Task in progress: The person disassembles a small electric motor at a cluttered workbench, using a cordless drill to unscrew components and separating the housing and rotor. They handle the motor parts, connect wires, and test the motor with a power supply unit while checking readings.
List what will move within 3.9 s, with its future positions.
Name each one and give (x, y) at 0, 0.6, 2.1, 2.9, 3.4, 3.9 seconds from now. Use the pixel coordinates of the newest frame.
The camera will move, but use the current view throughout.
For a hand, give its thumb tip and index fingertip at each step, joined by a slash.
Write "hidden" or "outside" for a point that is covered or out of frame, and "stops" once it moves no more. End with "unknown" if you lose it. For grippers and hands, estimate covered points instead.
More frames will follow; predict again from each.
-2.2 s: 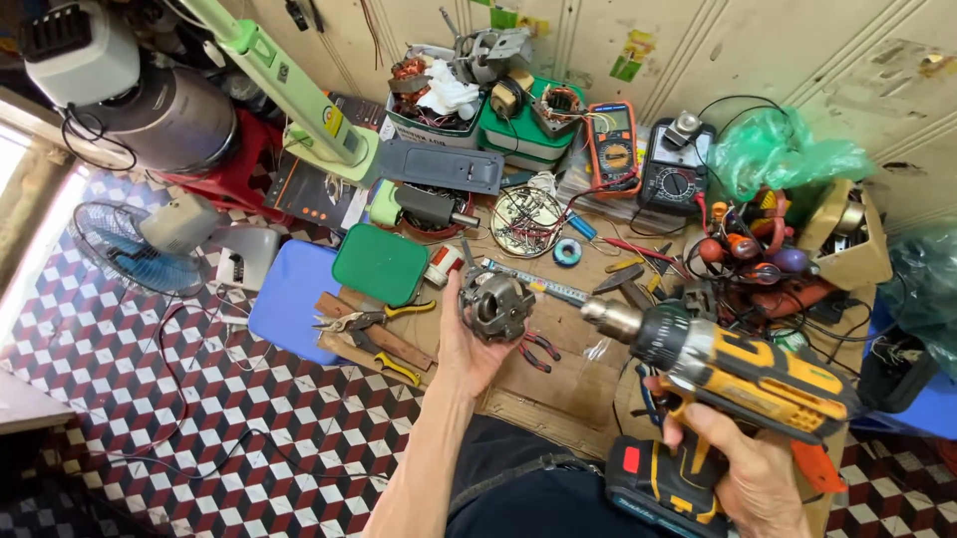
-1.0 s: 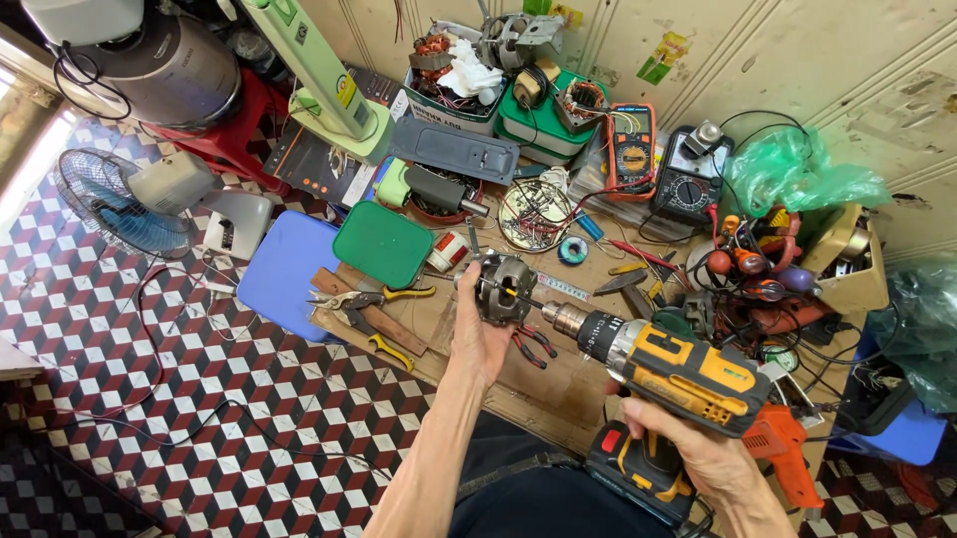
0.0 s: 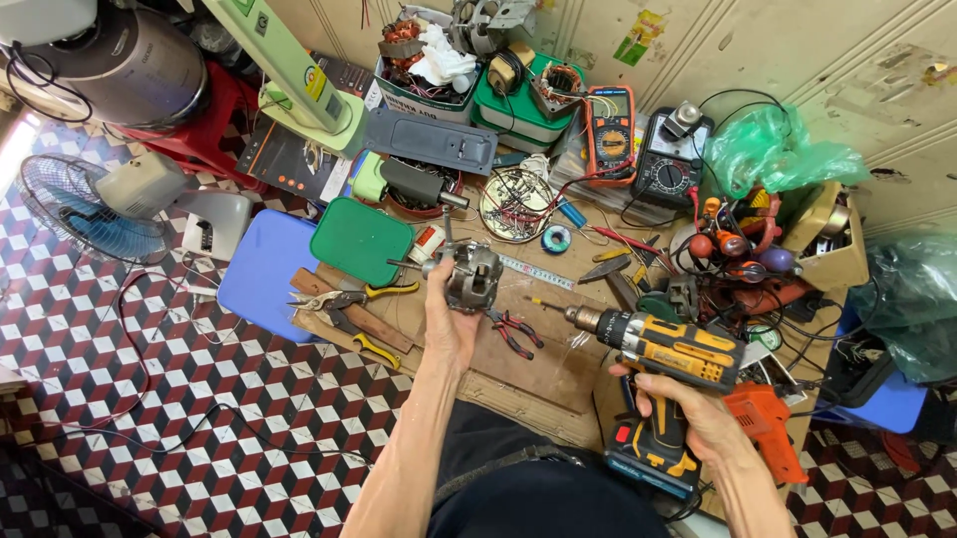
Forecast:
grey metal fan motor with shaft: (471, 276) (509, 293) (541, 309) (558, 331) (568, 345) (566, 349)
yellow and black cordless drill: (668, 368) (650, 385) stops
left hand: (446, 262)/(465, 258) (473, 274)/(486, 268) (525, 284)/(529, 285) (550, 311)/(537, 305) (560, 327)/(541, 318) (560, 331)/(534, 320)
right hand: (641, 377)/(628, 361) (604, 317)/(601, 307) (548, 315)/(561, 302) (575, 339)/(580, 326) (589, 357)/(594, 343) (586, 359)/(593, 347)

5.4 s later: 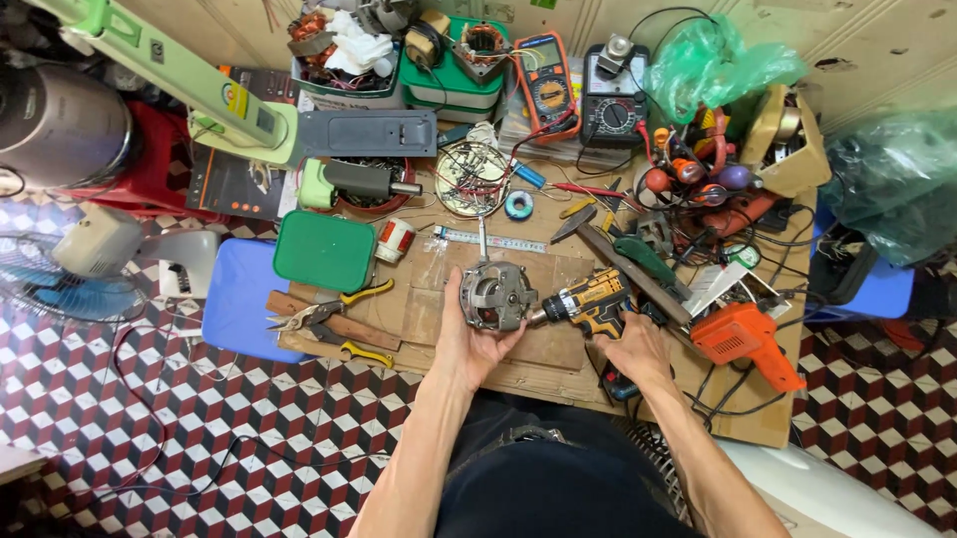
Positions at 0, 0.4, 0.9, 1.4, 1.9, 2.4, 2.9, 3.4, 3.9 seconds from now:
grey metal fan motor with shaft: (495, 296) (443, 297) (427, 272) (411, 277) (419, 273) (422, 274) (429, 272) (428, 261) (435, 266)
yellow and black cordless drill: (601, 309) (613, 314) (759, 311) (619, 312) (627, 311) (638, 329) (639, 329) (625, 344) (619, 349)
left hand: (451, 271)/(505, 278) (402, 283)/(473, 276) (367, 261)/(421, 248) (349, 260)/(410, 249) (357, 259)/(422, 245) (367, 256)/(390, 245) (374, 256)/(401, 244) (372, 246)/(427, 243) (377, 250)/(435, 246)
right hand: (599, 336)/(626, 319) (612, 347)/(622, 331) (759, 360)/(701, 319) (591, 349)/(590, 314) (592, 343)/(592, 313) (603, 366)/(601, 332) (588, 361)/(587, 338) (592, 382)/(591, 357) (585, 385)/(588, 361)

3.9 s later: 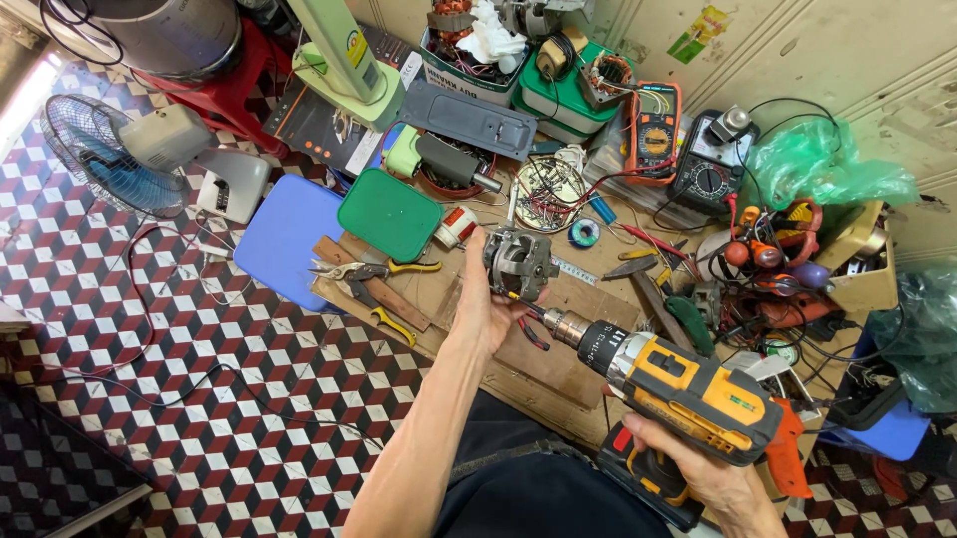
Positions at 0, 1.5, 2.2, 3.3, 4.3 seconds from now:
grey metal fan motor with shaft: (517, 265) (517, 267) (518, 268) (489, 260) (476, 266)
yellow and black cordless drill: (677, 400) (669, 402) (667, 407) (683, 402) (643, 392)
left hand: (472, 231)/(520, 246) (475, 235)/(517, 247) (475, 238)/(522, 248) (453, 245)/(513, 247) (435, 238)/(484, 242)
right hand: (632, 424)/(638, 403) (655, 443)/(635, 418) (630, 434)/(632, 405) (642, 428)/(646, 404) (612, 426)/(609, 394)

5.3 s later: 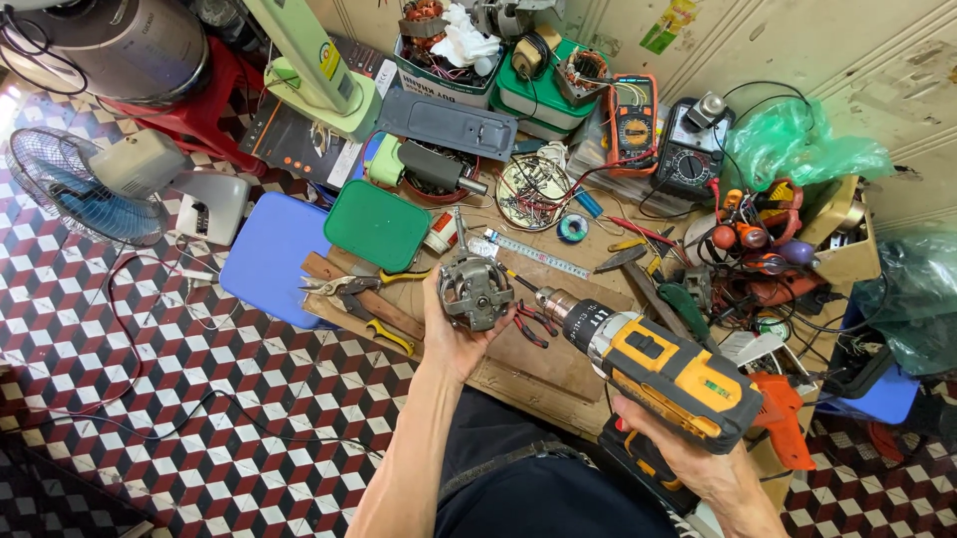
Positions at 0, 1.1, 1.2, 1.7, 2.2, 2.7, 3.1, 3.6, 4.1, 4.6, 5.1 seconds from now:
grey metal fan motor with shaft: (474, 291) (466, 290) (457, 294) (481, 334) (479, 287) (444, 231) (445, 229) (419, 176) (410, 209) (383, 214) (382, 236)
yellow and black cordless drill: (662, 378) (672, 397) (662, 382) (655, 347) (664, 343) stops
stator with copper windings: (582, 76) (582, 76) (582, 76) (582, 76) (582, 76) (582, 76) (597, 64) (624, 64) (569, 207) (489, 124) (455, 117)
left hand: (432, 267)/(486, 270) (428, 264)/(461, 261) (420, 268)/(460, 266) (439, 310)/(472, 306) (447, 252)/(461, 264) (417, 199)/(423, 223) (420, 195)/(428, 223) (392, 149)/(418, 168) (385, 178)/(413, 198) (352, 191)/(380, 211) (349, 211)/(377, 232)
right hand: (623, 419)/(624, 385) (642, 416)/(648, 383) (645, 405)/(651, 378) (646, 365)/(647, 367) (568, 304)/(581, 270) (571, 115)/(601, 81) (571, 81)/(613, 17) (600, 68)/(644, 37) (585, 184)/(586, 190) (484, 142)/(501, 88) (460, 141)/(448, 89)

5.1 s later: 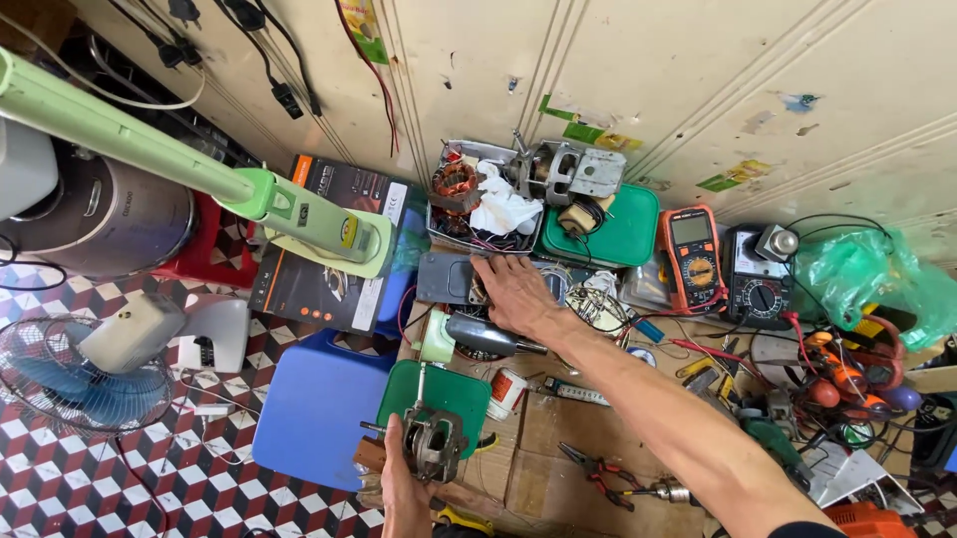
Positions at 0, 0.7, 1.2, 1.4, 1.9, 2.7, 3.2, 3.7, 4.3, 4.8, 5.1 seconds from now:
grey metal fan motor with shaft: (432, 442) (636, 308) (669, 232) (657, 213) (640, 230) (636, 216) stops
beige power adapter with black cord: (580, 217) (580, 217) (580, 217) (586, 220) (579, 227) (602, 348) (714, 486) outside outside outside outside
left hand: (391, 421)/(419, 422) (639, 278)/(617, 275) (607, 253)/(566, 228) (606, 233)/(562, 211) (592, 241)/(562, 229) (582, 363)/(591, 369) (654, 471)/(662, 493) outside/(737, 531) outside/(729, 505) outside outside/(690, 522)
right hand: (498, 311)/(476, 257) (644, 339)/(635, 321) (658, 256)/(678, 239) (645, 239)/(675, 217) (648, 266)/(688, 240) (662, 300)/(677, 269) (741, 503)/(713, 450) outside/(779, 489) outside outside outside

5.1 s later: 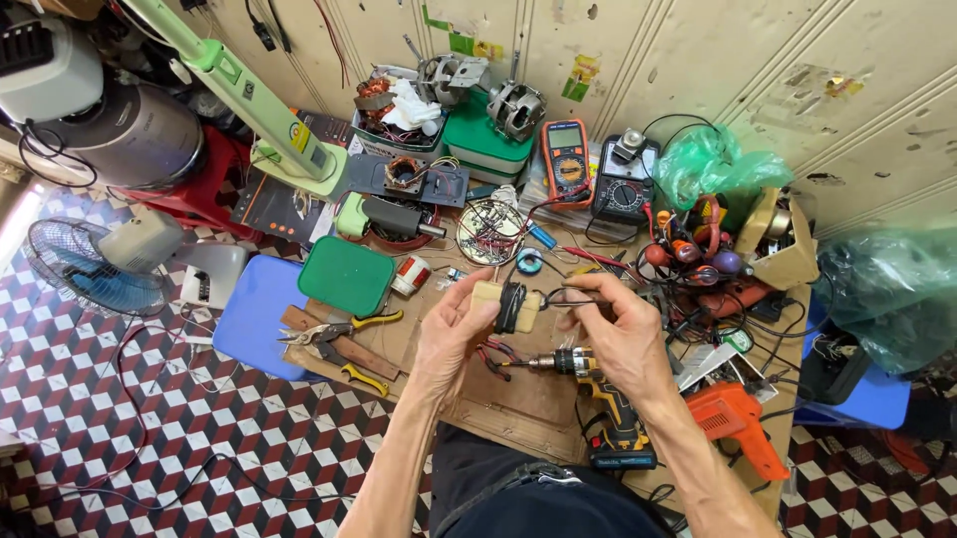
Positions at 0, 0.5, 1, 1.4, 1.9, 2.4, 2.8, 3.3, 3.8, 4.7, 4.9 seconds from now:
beige power adapter with black cord: (505, 306) (491, 270) (499, 288) (513, 305) (438, 277) (487, 283) (479, 299) (469, 290) (475, 299) (513, 303) (504, 315)
left hand: (490, 301)/(490, 271) (481, 273)/(469, 240) (501, 316)/(486, 251) (504, 322)/(499, 264) (440, 278)/(417, 245) (485, 288)/(469, 247) (468, 281)/(468, 256) (454, 269)/(452, 251) (457, 276)/(464, 269) (479, 311)/(499, 300) (489, 317)/(516, 318)
right hand: (571, 302)/(562, 291) (564, 382)/(574, 394) (582, 294)/(587, 287) (535, 335)/(526, 280) (582, 327)/(580, 301) (482, 318)/(495, 248) (510, 325)/(497, 275) (517, 377)/(519, 356) (558, 317)/(563, 316) (504, 334)/(525, 302) (519, 325)/(513, 320)

